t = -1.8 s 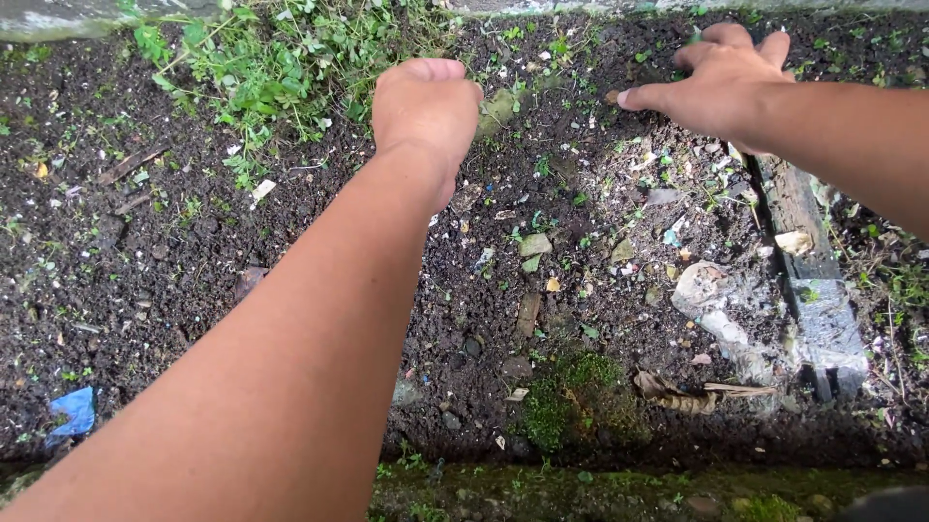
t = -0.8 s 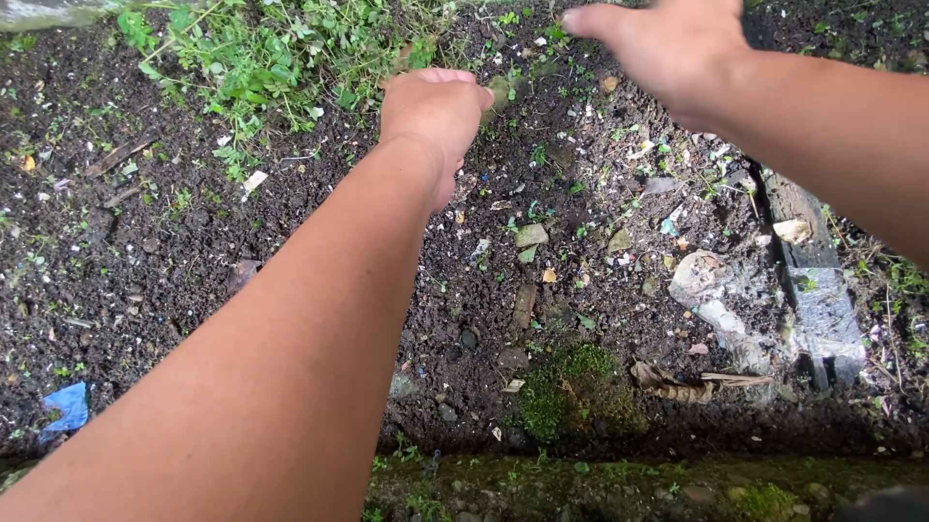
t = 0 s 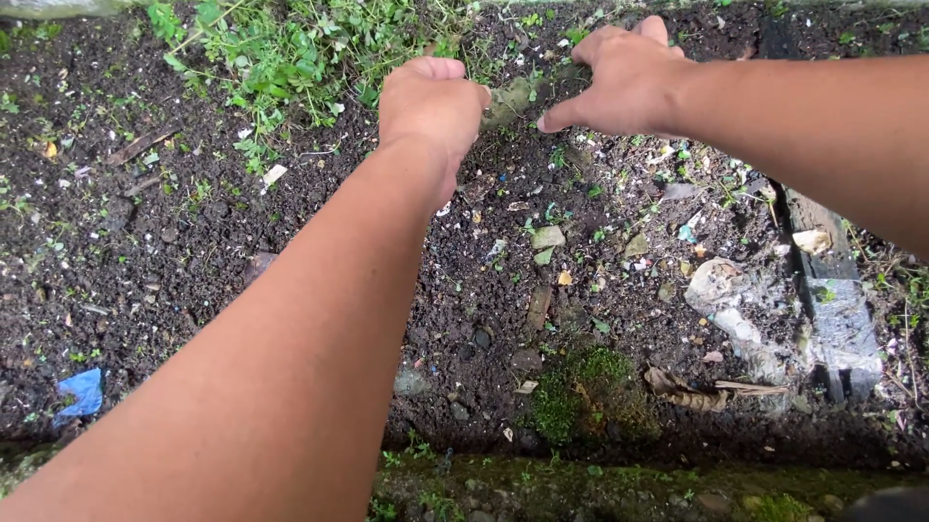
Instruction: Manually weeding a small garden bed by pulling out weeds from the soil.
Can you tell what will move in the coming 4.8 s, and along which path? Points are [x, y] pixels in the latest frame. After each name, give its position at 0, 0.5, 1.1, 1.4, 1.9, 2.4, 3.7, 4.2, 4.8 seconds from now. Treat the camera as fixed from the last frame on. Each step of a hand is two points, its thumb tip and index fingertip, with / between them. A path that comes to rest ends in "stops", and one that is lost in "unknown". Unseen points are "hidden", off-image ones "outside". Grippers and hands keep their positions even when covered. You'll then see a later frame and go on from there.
left hand: [483, 94]/[461, 70] [485, 98]/[468, 80] [485, 98]/[475, 93] [490, 105]/[478, 87] [499, 113]/[480, 88] [510, 116]/[498, 91] [511, 144]/[497, 122] [497, 144]/[490, 126] [502, 146]/[496, 135]
right hand: [547, 130]/[580, 53] [529, 122]/[556, 54] [529, 91]/[553, 60] [500, 82]/[514, 31] [632, 106]/[612, 96] [584, 157]/[569, 118] [676, 154]/[657, 139] [591, 166]/[600, 99] [515, 129]/[539, 31]

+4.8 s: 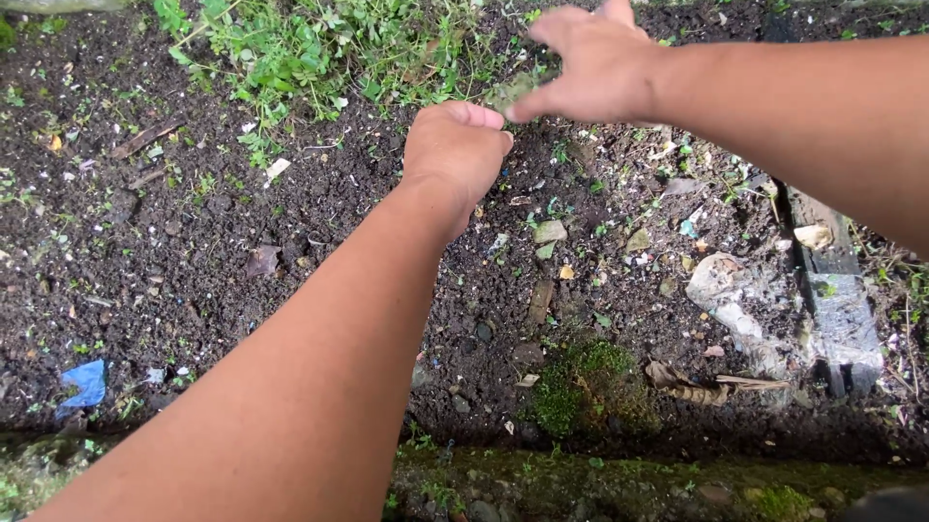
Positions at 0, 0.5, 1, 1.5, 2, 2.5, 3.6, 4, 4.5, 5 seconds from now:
left hand: [508, 142]/[503, 131] [501, 141]/[497, 132] [510, 153]/[506, 139] [518, 149]/[513, 135] [521, 152]/[516, 137] [512, 148]/[508, 135] [522, 169]/[518, 154] [517, 169]/[511, 156] [435, 157]/[420, 137] [540, 237]/[540, 216]
right hand: [521, 125]/[546, 27] [500, 84]/[539, 16] [626, 103]/[665, 48] [561, 45]/[614, 30] [618, 87]/[671, 33] [607, 14]/[634, 18] [610, 226]/[611, 222] [505, 48]/[521, 32] [639, 169]/[632, 147] [610, 238]/[604, 217]

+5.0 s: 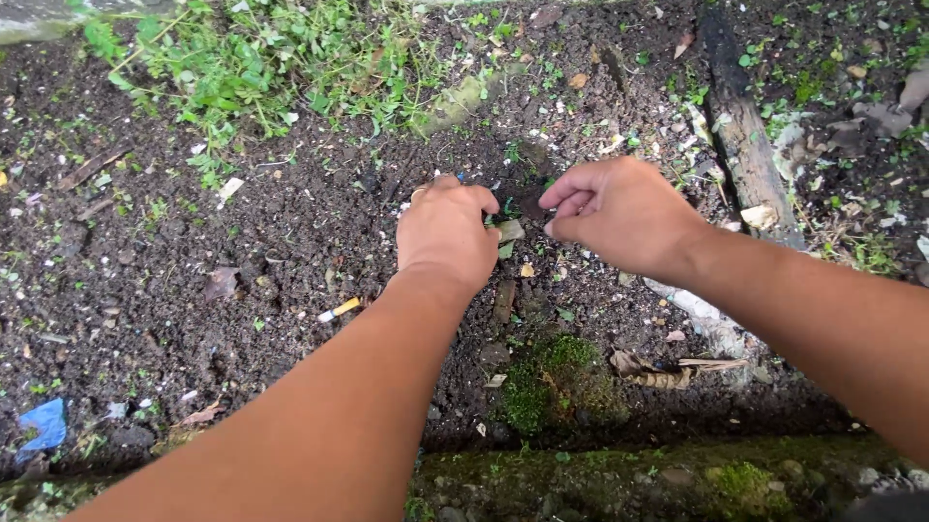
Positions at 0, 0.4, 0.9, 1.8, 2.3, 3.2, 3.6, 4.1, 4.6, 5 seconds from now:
orange and white cigarette butt: [341, 309] [341, 309] [341, 309] [330, 319] [323, 269] [308, 158] stops
left hand: [491, 238]/[489, 217] [472, 233]/[478, 233] [265, 81]/[241, 58] [336, 318]/[307, 276] unknown
right hand: [555, 234]/[549, 213] [566, 234]/[563, 221] [559, 244]/[556, 231] [558, 247]/[554, 238] [584, 245]/[584, 232] [558, 188]/[558, 163] [558, 171]/[559, 168] [600, 192]/[605, 164] [684, 193]/[685, 173] [681, 168]/[683, 165]

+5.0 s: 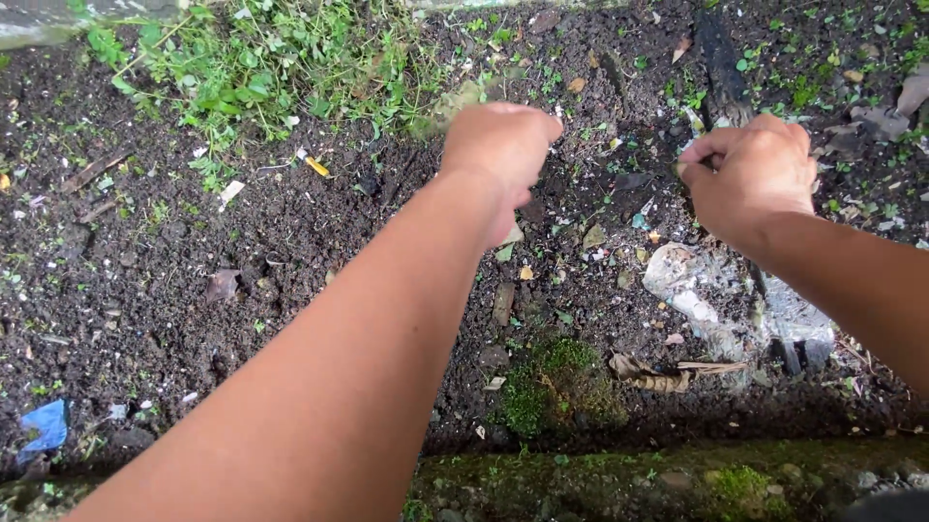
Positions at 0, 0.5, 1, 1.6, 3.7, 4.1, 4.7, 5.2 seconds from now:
left hand: [556, 126]/[551, 125] [490, 130]/[514, 137] outside [457, 100]/[434, 80] [497, 138]/[486, 127] [498, 144]/[487, 134] [515, 138]/[500, 126] [505, 145]/[494, 133]
right hand: [684, 172]/[686, 169] [568, 181]/[565, 159] [754, 121]/[777, 110] [750, 64]/[765, 49] unknown

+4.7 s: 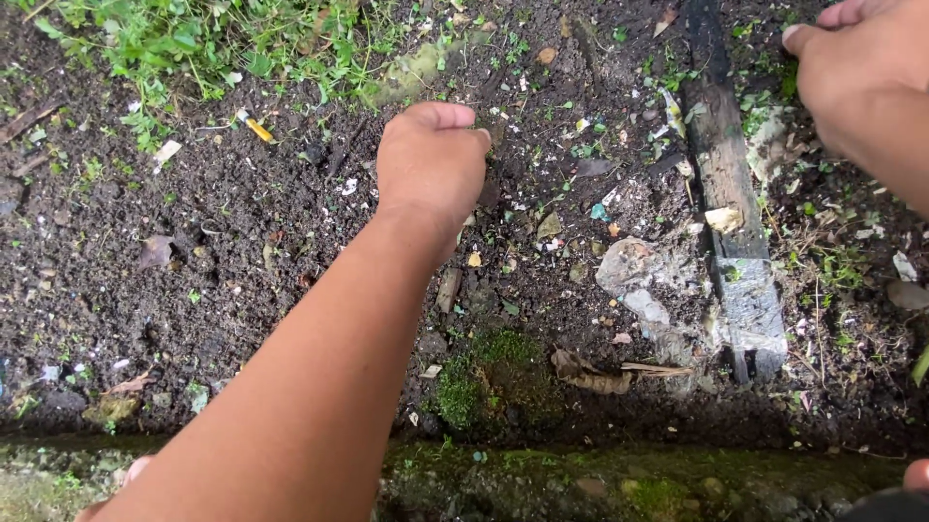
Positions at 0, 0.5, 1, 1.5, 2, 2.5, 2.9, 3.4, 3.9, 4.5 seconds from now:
left hand: [487, 136]/[474, 121] [478, 143]/[468, 129] [477, 144]/[465, 127] [477, 143]/[467, 129] [477, 143]/[468, 126] [495, 135]/[488, 122] outside/[391, 9] outside outside [385, 80]/[377, 70]
right hand: [791, 29]/[819, 41] [756, 55]/[755, 73] [821, 36]/[831, 48] [735, 42]/[757, 40] [730, 78]/[727, 78] [675, 75]/[681, 78] [599, 124]/[618, 90] [580, 117]/[591, 118] [584, 202]/[580, 178] [578, 198]/[583, 185]

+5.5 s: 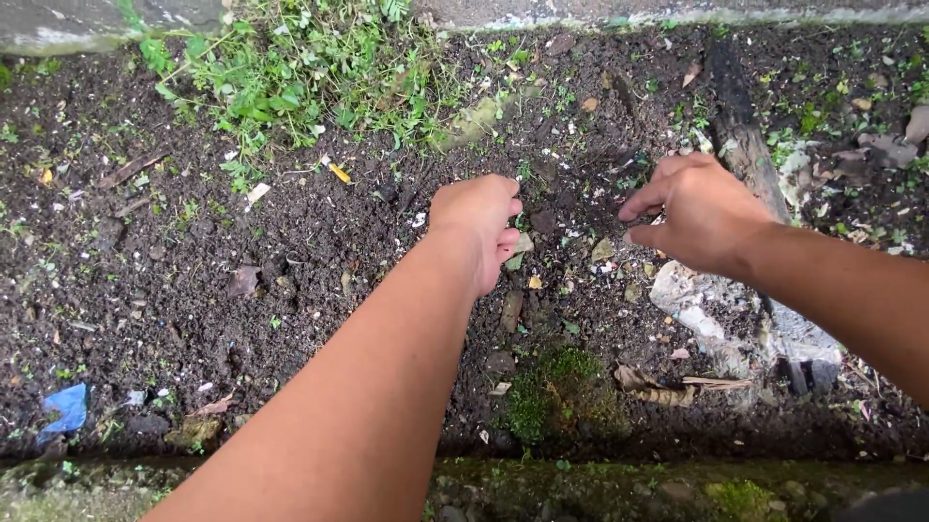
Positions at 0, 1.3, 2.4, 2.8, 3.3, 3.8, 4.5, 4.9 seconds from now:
small weed clump with soil: hidden hidden hidden hidden hidden hidden [787, 225] [570, 88]
left hand: [512, 186]/[513, 193] [526, 186]/[523, 186] [539, 149]/[563, 171] outside [503, 113]/[494, 115] [537, 145]/[529, 151] [534, 155]/[528, 160] [541, 155]/[536, 161]
right hand: [632, 239]/[627, 216] [808, 231]/[830, 208] [616, 203]/[633, 163] [877, 284]/[900, 267] [878, 236]/[879, 239] [817, 201]/[816, 198] [794, 237]/[794, 228] [642, 86]/[668, 44]

